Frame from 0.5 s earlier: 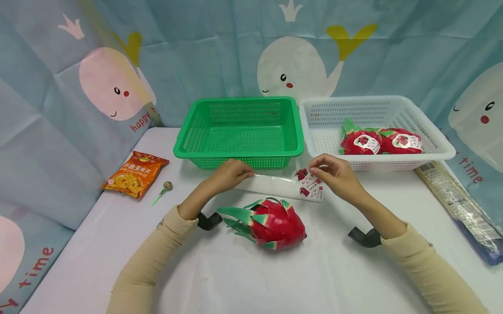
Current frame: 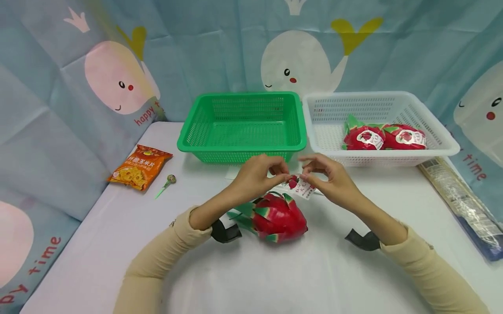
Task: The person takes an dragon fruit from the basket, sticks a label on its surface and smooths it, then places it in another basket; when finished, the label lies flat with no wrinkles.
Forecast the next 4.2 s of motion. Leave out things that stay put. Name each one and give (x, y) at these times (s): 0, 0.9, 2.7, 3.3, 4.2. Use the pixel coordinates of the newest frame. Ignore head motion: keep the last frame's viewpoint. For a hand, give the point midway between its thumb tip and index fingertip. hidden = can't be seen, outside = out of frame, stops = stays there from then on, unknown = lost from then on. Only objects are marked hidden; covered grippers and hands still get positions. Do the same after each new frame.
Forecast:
red dragon fruit with green tips: (275, 218) (275, 218) (277, 216) (273, 216) (285, 198)
white and red fruit label sticker: (299, 186) (298, 221) (289, 220) (286, 221) (305, 206)
left hand: (284, 178) (280, 221) (280, 220) (243, 172) (216, 150)
right hand: (297, 170) (304, 212) (300, 225) (264, 211) (276, 185)

